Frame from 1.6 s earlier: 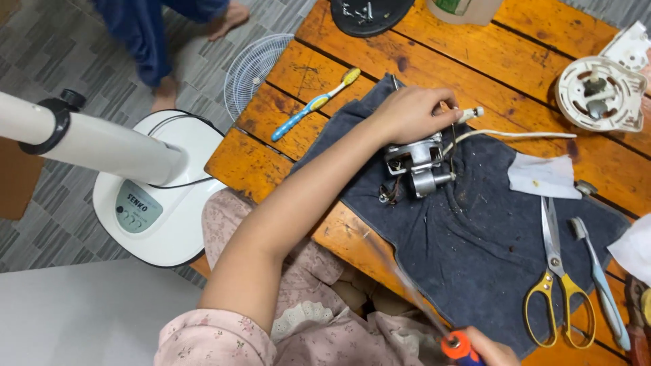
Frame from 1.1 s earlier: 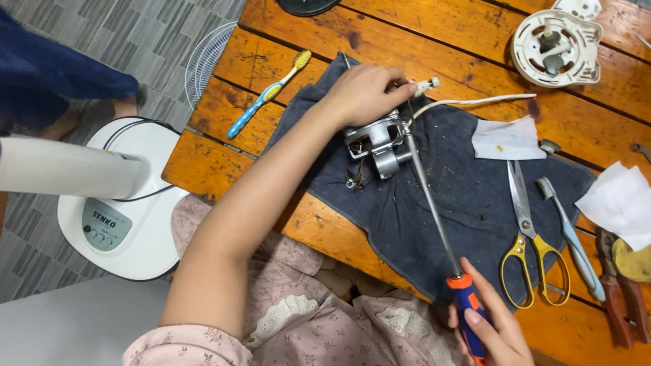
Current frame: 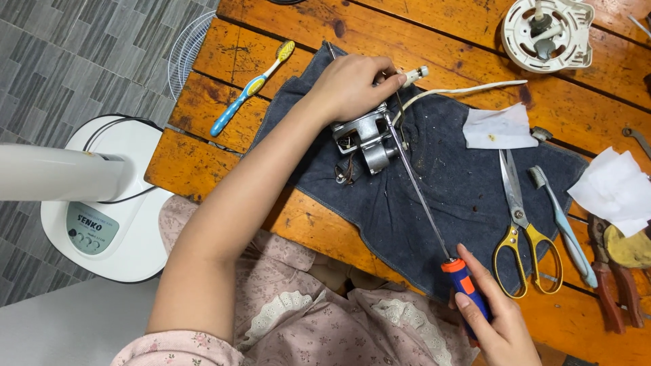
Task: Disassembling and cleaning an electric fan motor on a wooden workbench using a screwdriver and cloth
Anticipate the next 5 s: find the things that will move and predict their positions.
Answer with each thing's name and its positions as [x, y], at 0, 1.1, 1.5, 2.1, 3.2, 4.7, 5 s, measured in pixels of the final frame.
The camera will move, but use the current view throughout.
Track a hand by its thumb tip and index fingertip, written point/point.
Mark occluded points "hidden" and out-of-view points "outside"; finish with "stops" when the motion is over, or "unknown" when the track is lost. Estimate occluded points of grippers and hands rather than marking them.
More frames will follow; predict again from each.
long screwdriver with blue and orange handle: [435, 230] [435, 231] [441, 229] [441, 244] [445, 252] [456, 238] [456, 237]
silver metal fan motor: [361, 129] [361, 129] [360, 128] [357, 136] [355, 138] [358, 145] [360, 144]
left hand: [401, 79]/[387, 79] [401, 78]/[386, 79] [398, 80]/[384, 81] [392, 79]/[381, 85] [398, 93]/[382, 98] [388, 93]/[369, 109] [385, 91]/[370, 109]
right hand: [461, 299]/[461, 251] [460, 300]/[460, 252] [503, 296]/[460, 266] [487, 301]/[449, 279] [496, 324]/[466, 296] [504, 288]/[503, 260] [500, 284]/[504, 247]

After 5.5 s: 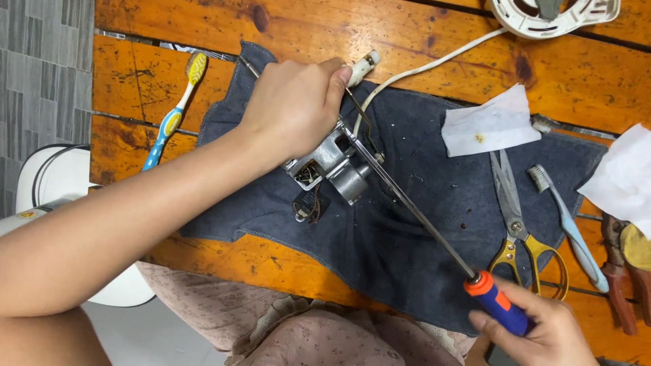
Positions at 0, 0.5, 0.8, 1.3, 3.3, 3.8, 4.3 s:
long screwdriver with blue and orange handle: [441, 240] [447, 273] [451, 284] [463, 258] [471, 309] [469, 289] [467, 271]
silver metal fan motor: [321, 155] [322, 157] [320, 159] [318, 160] [319, 161] [310, 157] [307, 163]
left hand: [341, 68]/[334, 86] [340, 78]/[331, 86] [341, 82]/[331, 88] [338, 83]/[327, 108] [340, 90]/[330, 105] [332, 91]/[328, 113] [305, 104]/[308, 116]
right hand: [483, 326]/[479, 279] [483, 343]/[476, 323] [487, 348]/[484, 311] [509, 307]/[526, 295] outside/[573, 323] unknown

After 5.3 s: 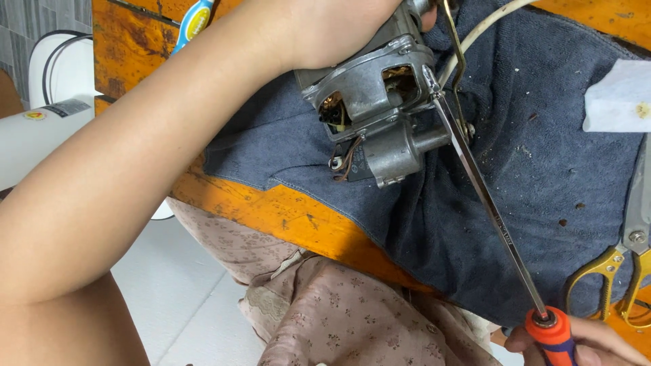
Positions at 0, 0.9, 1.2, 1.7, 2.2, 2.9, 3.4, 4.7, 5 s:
long screwdriver with blue and orange handle: [509, 242] [493, 233] [490, 226] [523, 245] [522, 257] [554, 261] [624, 249] [550, 324] [539, 339]
silver metal fan motor: [366, 81] [359, 78] [361, 78] [406, 53] stops
small stained white tissue: [619, 101] [619, 101] [619, 101] [619, 101] [619, 101] [619, 101] [619, 101] [468, 218] [410, 259]
left hand: [315, 87]/[319, 91] outside/[366, 6] outside outside [426, 249]/[497, 247] outside/[528, 357] [568, 253]/[568, 233] [512, 224]/[490, 227] [438, 259]/[420, 268]
right hand: [573, 348]/[517, 333] [541, 335]/[506, 310] [527, 328]/[517, 299] [525, 316]/[553, 297] [522, 319]/[557, 308] [540, 326]/[579, 318] [584, 347]/[624, 334] outside outside

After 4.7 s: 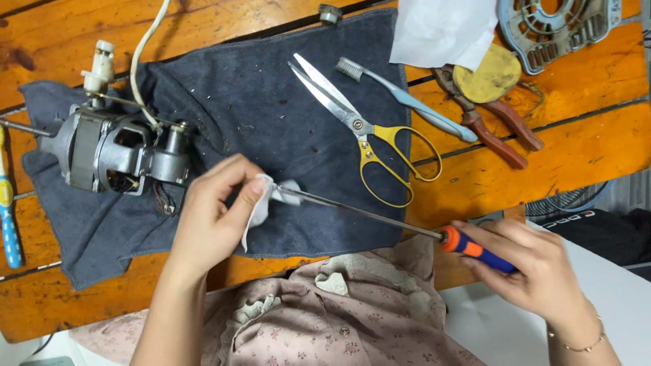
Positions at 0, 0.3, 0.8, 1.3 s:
long screwdriver with blue and orange handle: [399, 224] [414, 240] [422, 244] [410, 238]
small stained white tissue: [264, 199] [265, 251] [264, 282] [243, 277]
left hand: [263, 184]/[262, 195] [260, 236]/[258, 251] [244, 262]/[238, 268] [224, 258]/[217, 280]
right hand: [472, 266]/[459, 226] [490, 241]/[487, 225] [486, 266]/[475, 232] [474, 259]/[466, 219]

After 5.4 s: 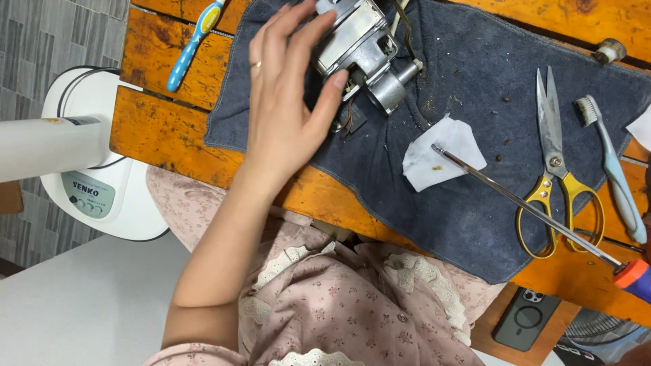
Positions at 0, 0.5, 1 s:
silver metal fan motor: [356, 43] [361, 45] [329, 46]
left hand: [346, 74]/[332, 17] [379, 72]/outside [308, 41]/[282, 7]

